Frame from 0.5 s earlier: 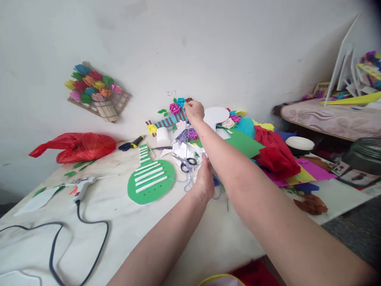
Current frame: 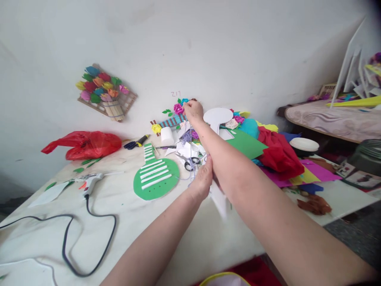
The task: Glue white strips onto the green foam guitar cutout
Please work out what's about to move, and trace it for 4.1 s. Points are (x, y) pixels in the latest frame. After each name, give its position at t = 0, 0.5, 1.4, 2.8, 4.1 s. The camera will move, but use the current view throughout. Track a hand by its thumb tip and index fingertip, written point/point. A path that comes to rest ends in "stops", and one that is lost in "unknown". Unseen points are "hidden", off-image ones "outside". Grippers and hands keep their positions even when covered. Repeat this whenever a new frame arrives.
pale lavender yarn strand: (191, 155) (189, 149) (168, 141) (167, 157) (173, 149)
left hand: (209, 155)/(222, 166) (186, 146)/(182, 154) (146, 144)/(149, 149) (142, 146)/(142, 138) (157, 147)/(158, 143)

